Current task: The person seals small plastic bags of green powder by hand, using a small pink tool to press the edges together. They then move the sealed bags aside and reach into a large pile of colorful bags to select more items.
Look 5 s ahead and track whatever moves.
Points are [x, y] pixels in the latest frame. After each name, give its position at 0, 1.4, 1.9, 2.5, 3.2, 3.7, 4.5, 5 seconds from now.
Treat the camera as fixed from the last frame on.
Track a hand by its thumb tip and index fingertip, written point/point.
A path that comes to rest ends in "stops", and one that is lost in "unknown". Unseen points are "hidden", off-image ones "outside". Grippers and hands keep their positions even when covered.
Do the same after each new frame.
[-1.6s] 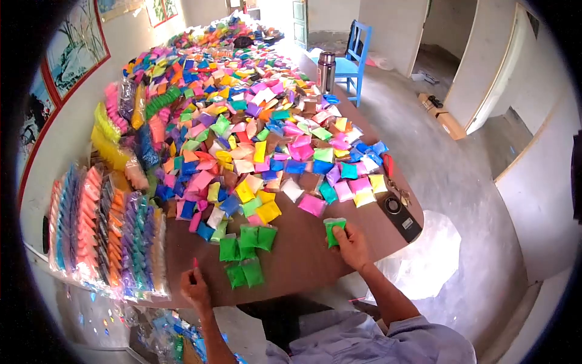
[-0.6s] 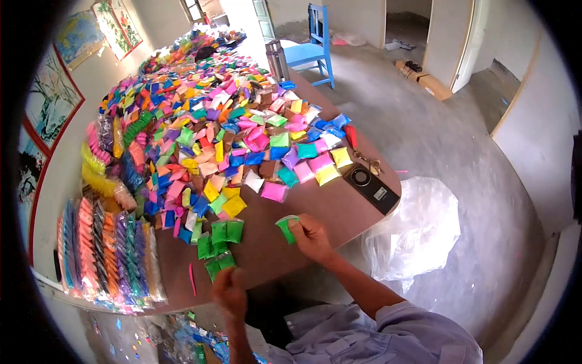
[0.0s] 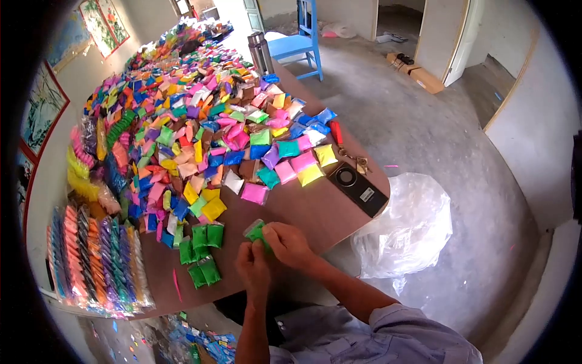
small bag of green powder: [258, 234] [260, 240] [259, 245] [264, 251] [263, 247] [259, 242] [254, 240] [262, 242]
left hand: [257, 242]/[258, 254] [259, 246]/[259, 253] [254, 246]/[255, 258] [254, 247]/[257, 249] [261, 247]/[262, 249] [261, 248]/[261, 250] [254, 248]/[251, 242] [260, 254]/[252, 239]
right hand: [266, 230]/[266, 233] [265, 236]/[261, 237] [261, 239]/[264, 241] [264, 238]/[263, 239] [265, 234]/[264, 236] [261, 234]/[260, 232] [260, 241]/[260, 234] [266, 233]/[261, 229]

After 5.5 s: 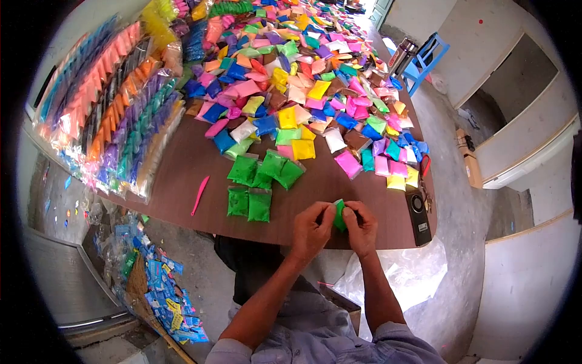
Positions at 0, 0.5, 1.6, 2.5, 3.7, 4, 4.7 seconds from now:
small bag of green powder: [339, 215] [336, 215] [334, 206] [349, 207] [338, 214] stops
left hand: [333, 209]/[333, 209] [331, 207]/[332, 204] [334, 206]/[332, 208] [346, 222]/[340, 218] [335, 212]/[335, 211] [337, 214]/[335, 215] [339, 217]/[334, 211]

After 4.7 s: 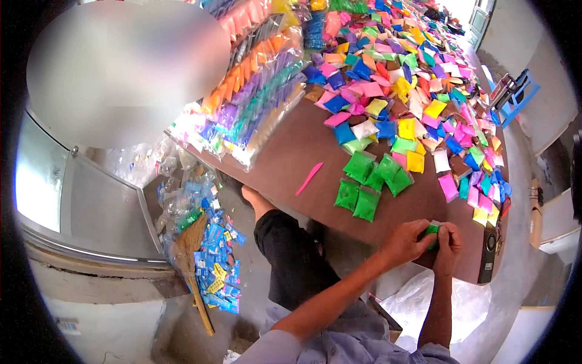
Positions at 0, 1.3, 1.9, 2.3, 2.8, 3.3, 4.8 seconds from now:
small bag of green powder: [433, 235] [438, 220] [439, 224] [438, 228] [437, 230] [435, 232] [436, 227]

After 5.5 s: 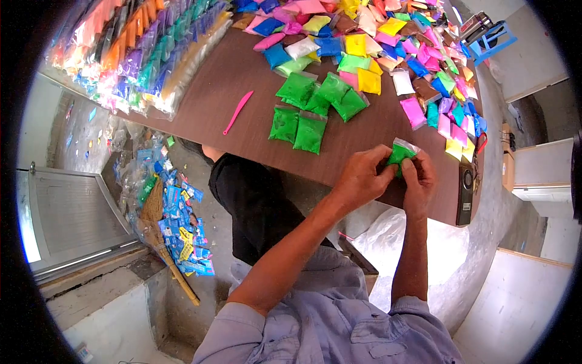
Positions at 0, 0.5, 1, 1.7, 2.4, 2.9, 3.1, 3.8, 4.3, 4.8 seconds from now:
small bag of green powder: [402, 156] [407, 152] [406, 154] [403, 159] [398, 164] [395, 170] [396, 170] [392, 171] [398, 166] [403, 164]

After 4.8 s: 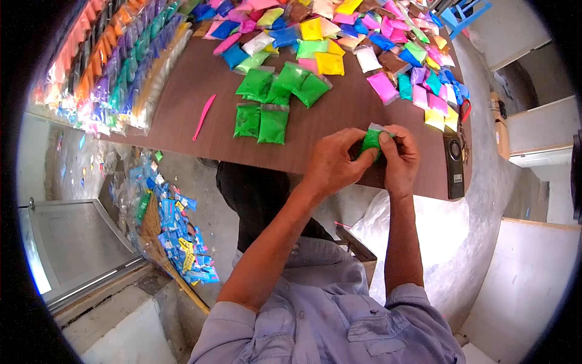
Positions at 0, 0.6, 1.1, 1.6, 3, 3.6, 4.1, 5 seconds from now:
pink plastic knife tool: [204, 117] [204, 117] [204, 117] [204, 117] [204, 117] [204, 117] [202, 115] [346, 154]
left hand: [373, 150]/[368, 140] [369, 150]/[366, 141] [369, 150]/[367, 138] [368, 151]/[367, 136] [364, 143]/[362, 137] [291, 152]/[279, 136] [200, 123]/[192, 119] [342, 161]/[338, 155]
right hand: [383, 138]/[385, 130] [382, 133]/[382, 127] [386, 131]/[385, 122] [381, 134]/[384, 124] [377, 137]/[375, 133] [370, 137]/[374, 129] [357, 168]/[367, 147] [366, 177]/[377, 161]

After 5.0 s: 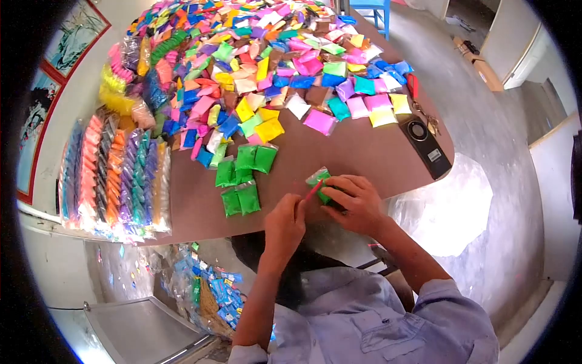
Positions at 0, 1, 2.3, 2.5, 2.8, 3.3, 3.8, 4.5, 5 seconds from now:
small bag of green powder: [322, 185] [324, 185] [322, 188] [320, 189] [320, 188] [320, 193] [319, 193] [314, 195] [314, 195]
pink plastic knife tool: [308, 196] [318, 178] [299, 186] [312, 195] [303, 193] [302, 204] [300, 212] [289, 209] [285, 211]
left hand: [302, 203]/[299, 200] [314, 176]/[307, 179] [296, 188]/[291, 192] [306, 197]/[302, 200] [300, 196]/[295, 198] [299, 210]/[296, 212] [298, 217]/[295, 220] [289, 216]/[286, 220] [285, 217]/[282, 220]
right hand: [329, 206]/[327, 191] [328, 203]/[326, 188] [325, 199]/[327, 184] [326, 197]/[328, 185] [325, 197]/[328, 185] [327, 193]/[327, 186] stops

